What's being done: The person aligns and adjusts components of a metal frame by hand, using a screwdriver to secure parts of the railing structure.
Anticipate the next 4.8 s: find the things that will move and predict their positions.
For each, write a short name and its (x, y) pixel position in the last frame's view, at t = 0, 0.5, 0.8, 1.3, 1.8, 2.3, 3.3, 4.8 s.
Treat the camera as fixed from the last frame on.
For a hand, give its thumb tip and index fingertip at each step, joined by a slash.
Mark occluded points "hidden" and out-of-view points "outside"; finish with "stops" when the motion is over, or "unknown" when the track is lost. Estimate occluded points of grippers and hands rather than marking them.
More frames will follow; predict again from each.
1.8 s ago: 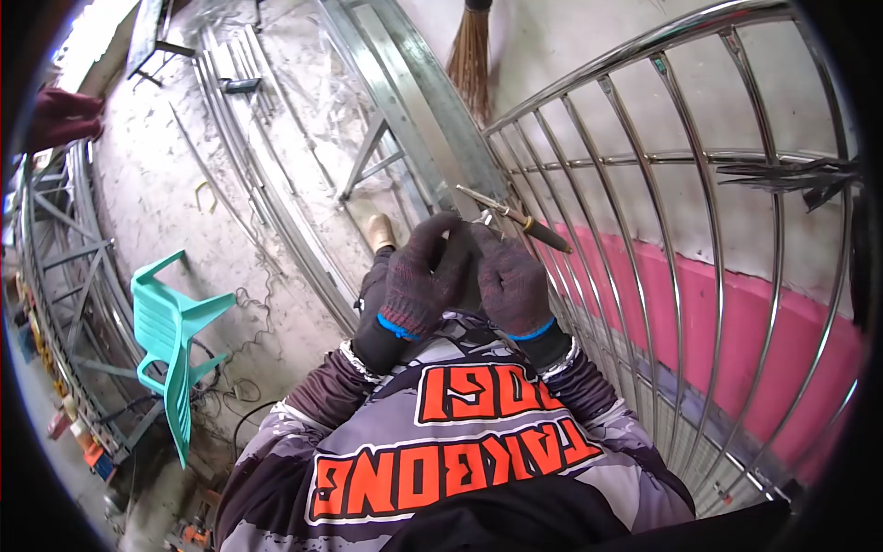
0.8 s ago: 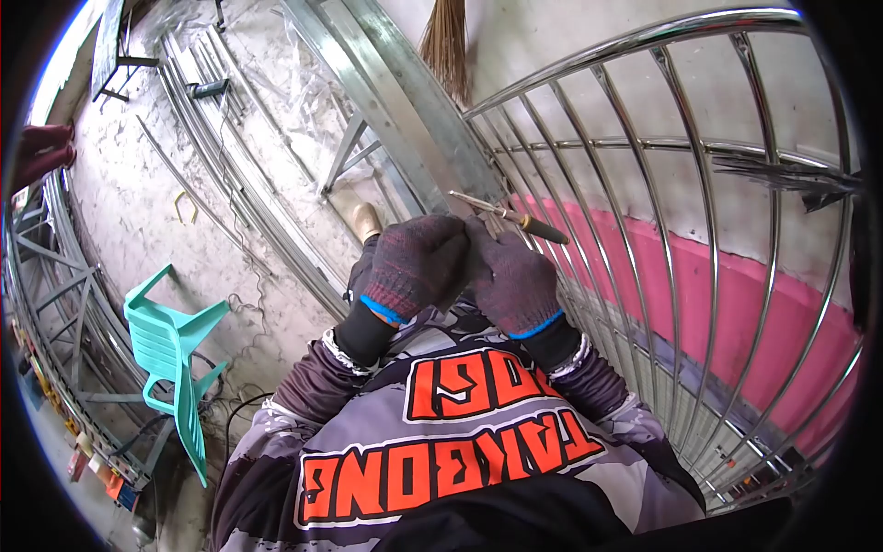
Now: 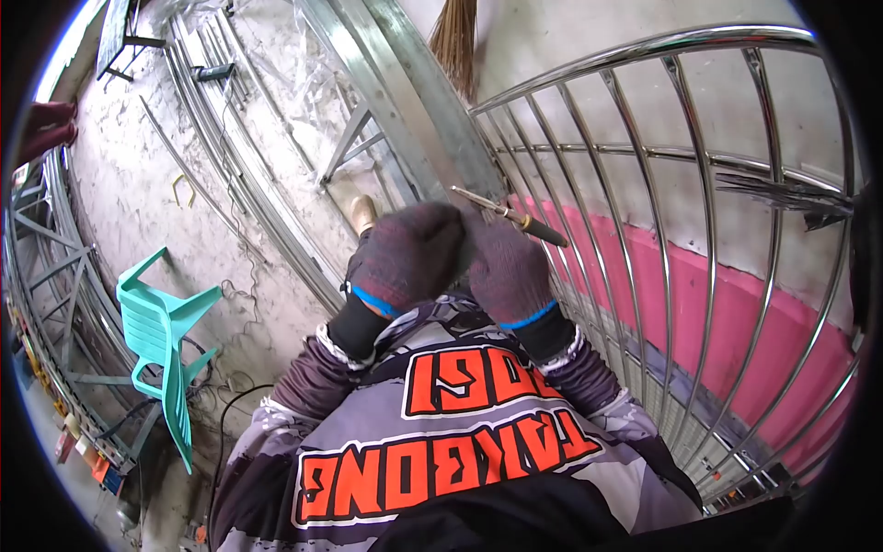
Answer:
dark sandpaper sheet: (465, 251) (458, 252) (460, 251) (464, 255) (467, 269) (450, 247) (445, 242) (459, 249)
left hand: (455, 230)/(452, 222) (442, 243)/(434, 225) (435, 246)/(440, 231) (439, 245)/(448, 239) (442, 252)/(450, 247) (432, 249)/(440, 241) (424, 238)/(432, 231) (437, 243)/(443, 235)
right hand: (475, 253)/(465, 203) (483, 254)/(470, 214) (481, 248)/(468, 209) (487, 253)/(475, 215) (488, 263)/(480, 223) (467, 244)/(456, 203) (466, 241)/(452, 201) (478, 249)/(462, 214)

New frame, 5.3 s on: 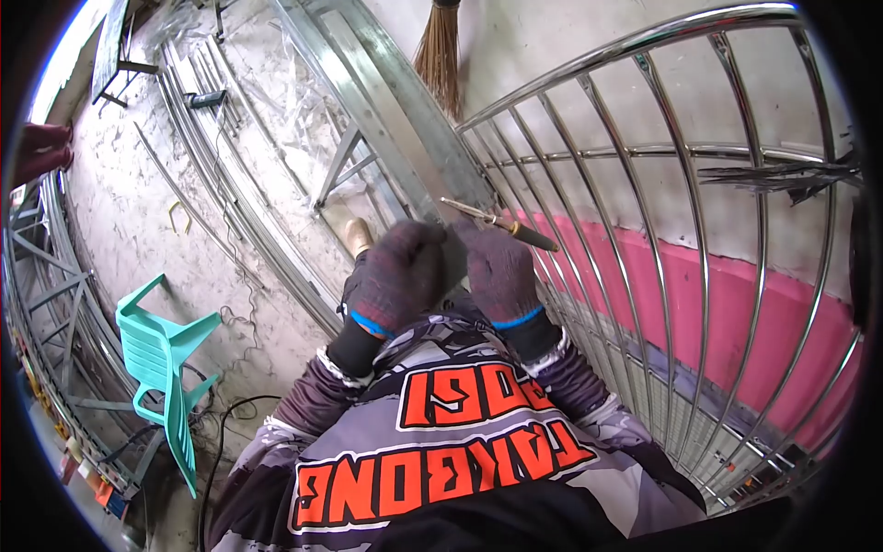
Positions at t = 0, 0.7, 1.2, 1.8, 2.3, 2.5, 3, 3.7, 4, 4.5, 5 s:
dark sandpaper sheet: (454, 255) (453, 260) (447, 262) (449, 259) (454, 261) (448, 264) (450, 187) (330, 40) (389, 134) (374, 93) (335, 38)
left hand: (431, 253)/(437, 243) (425, 255)/(436, 246) (419, 254)/(427, 244) (428, 262)/(434, 251) (425, 251)/(435, 244) (427, 258)/(434, 248) (406, 168)/(387, 125) (327, 29)/(280, 11) (391, 128)/(337, 63) (369, 72)/(305, 46) (323, 14)/(266, 3)
right hand: (477, 251)/(459, 225) (469, 251)/(453, 224) (467, 251)/(449, 227) (469, 257)/(451, 227) (470, 248)/(454, 221) (472, 255)/(452, 224) (460, 148)/(457, 87) (337, 26)/outside (403, 125)/(391, 86) (377, 73)/(374, 36) (330, 11)/outside

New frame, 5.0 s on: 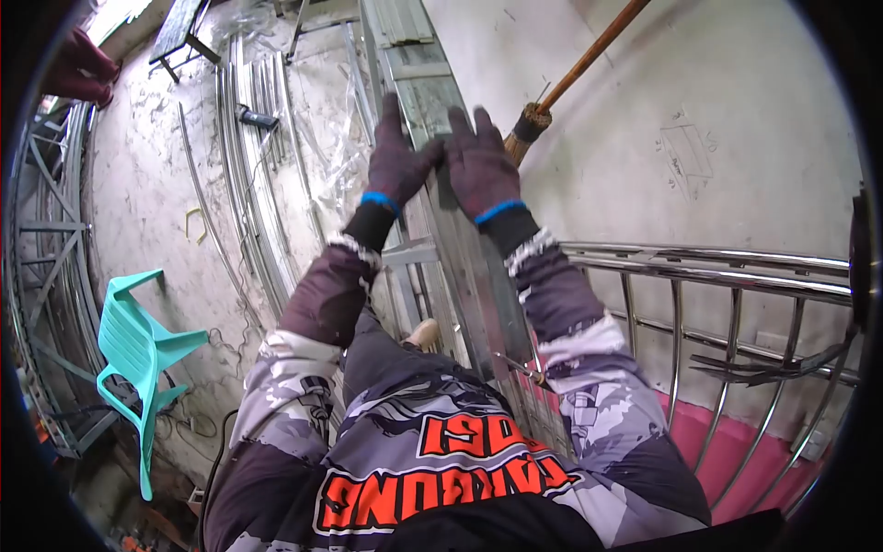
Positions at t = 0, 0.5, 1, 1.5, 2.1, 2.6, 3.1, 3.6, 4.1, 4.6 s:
dark sandpaper sheet: (444, 172) (445, 149) (463, 218) (485, 265) (484, 269) (472, 232) (449, 155) (456, 169) (476, 234) (478, 258)
left hand: (439, 140)/(386, 95) (449, 155)/(395, 126) (467, 218)/(414, 173) (486, 274)/(435, 221) (483, 280)/(478, 232) (475, 244)/(478, 202) (444, 161)/(445, 131) (457, 184)/(457, 152) (477, 240)/(478, 208) (475, 276)/(477, 244)
right hand: (450, 145)/(456, 114) (445, 141)/(454, 104) (461, 200)/(473, 160) (485, 255)/(499, 219) (480, 270)/(484, 235) (479, 227)/(498, 181) (453, 147)/(457, 108) (463, 164)/(458, 133) (482, 226)/(483, 186) (485, 254)/(483, 218)

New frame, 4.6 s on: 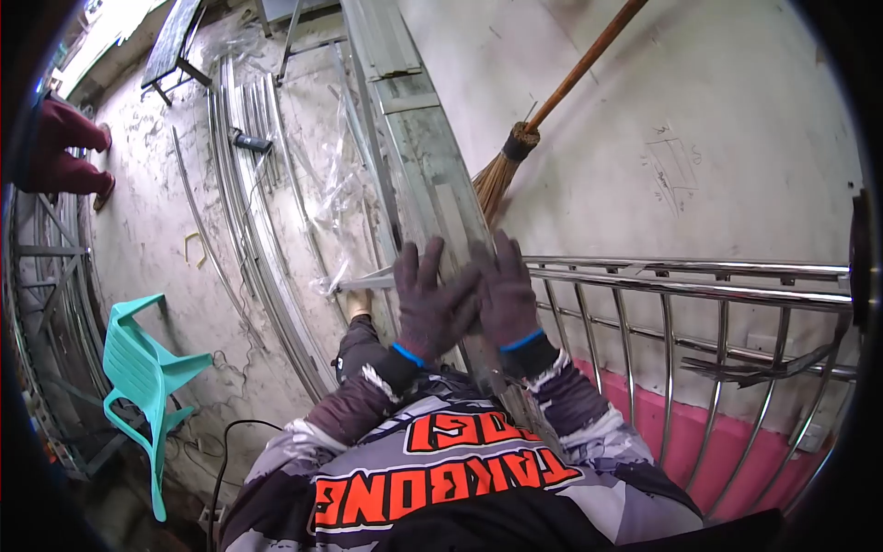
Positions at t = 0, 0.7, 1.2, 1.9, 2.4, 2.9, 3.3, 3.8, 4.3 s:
dark sandpaper sheet: (473, 283) (464, 258) (477, 297) (466, 300) (466, 279) (445, 204) (459, 239) (466, 279) (464, 282)
left hand: (471, 299)/(471, 270) (464, 267)/(462, 237) (475, 312)/(481, 278) (470, 322)/(472, 291) (465, 296)/(472, 264) (442, 217)/(443, 183) (456, 249)/(457, 217) (462, 290)/(467, 257) (463, 298)/(468, 267)
right hand: (479, 279)/(476, 245) (470, 247)/(465, 212) (482, 289)/(482, 252) (475, 298)/(471, 262) (473, 278)/(474, 239) (448, 195)/(450, 160) (462, 232)/(464, 194) (471, 270)/(473, 232) (469, 279)/(467, 244)

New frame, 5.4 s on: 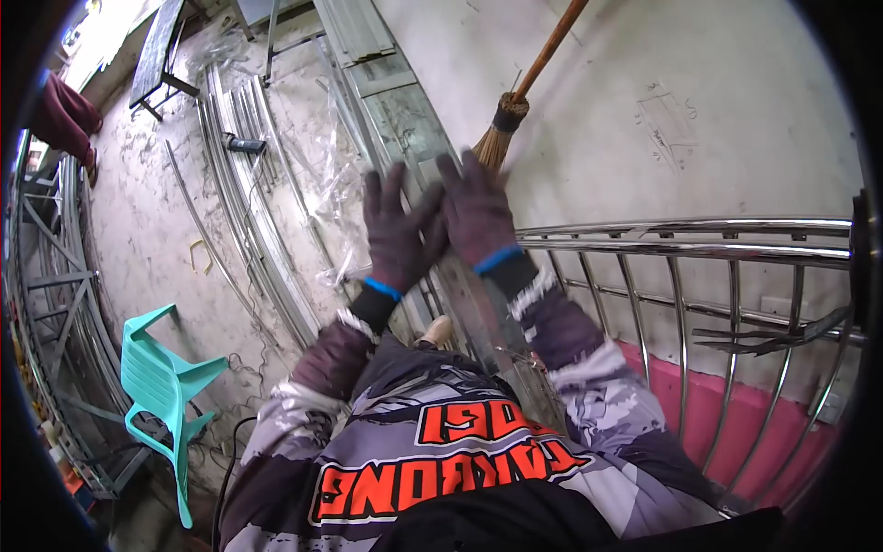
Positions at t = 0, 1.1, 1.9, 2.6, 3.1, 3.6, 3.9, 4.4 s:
dark sandpaper sheet: (437, 207) (423, 165) (441, 205) (468, 227) (455, 195) (451, 200) (440, 178) (447, 185)
left hand: (438, 220)/(437, 185) (426, 176)/(421, 146) (444, 220)/(443, 188) (462, 249)/(459, 218) (450, 213)/(441, 181) (449, 224)/(441, 191) (441, 196)/(430, 165) (444, 204)/(436, 171)
right hand: (445, 201)/(442, 159) (432, 158)/(428, 119) (444, 197)/(451, 153) (465, 226)/(480, 182) (453, 191)/(462, 151) (445, 191)/(453, 151) (442, 172)/(452, 135) (450, 178)/(457, 143)

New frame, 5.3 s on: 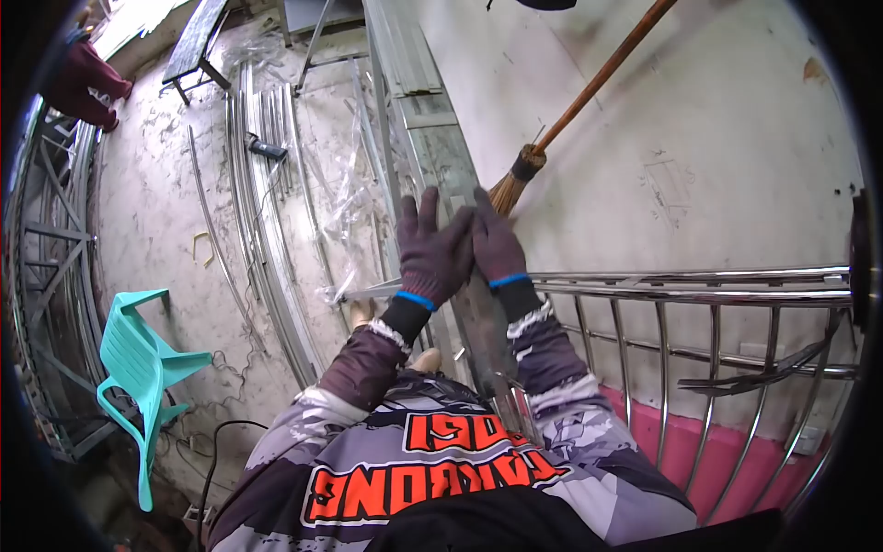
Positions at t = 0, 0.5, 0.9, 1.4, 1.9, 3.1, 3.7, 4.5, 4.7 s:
dark sandpaper sheet: (473, 224) (484, 280) (463, 203) (456, 195) (480, 287) (468, 251) (453, 186) (450, 188) (479, 293)
left hand: (466, 232)/(464, 202) (480, 297)/(472, 255) (464, 215)/(410, 182) (464, 201)/(405, 164) (482, 292)/(435, 249) (474, 260)/(423, 221) (467, 204)/(409, 155) (464, 207)/(406, 160) (483, 301)/(438, 255)
right hand: (471, 213)/(476, 185) (490, 284)/(496, 252) (463, 205)/(479, 167) (455, 190)/(469, 152) (480, 285)/(492, 243) (466, 248)/(491, 202) (446, 185)/(465, 146) (452, 188)/(447, 173) (482, 288)/(495, 249)

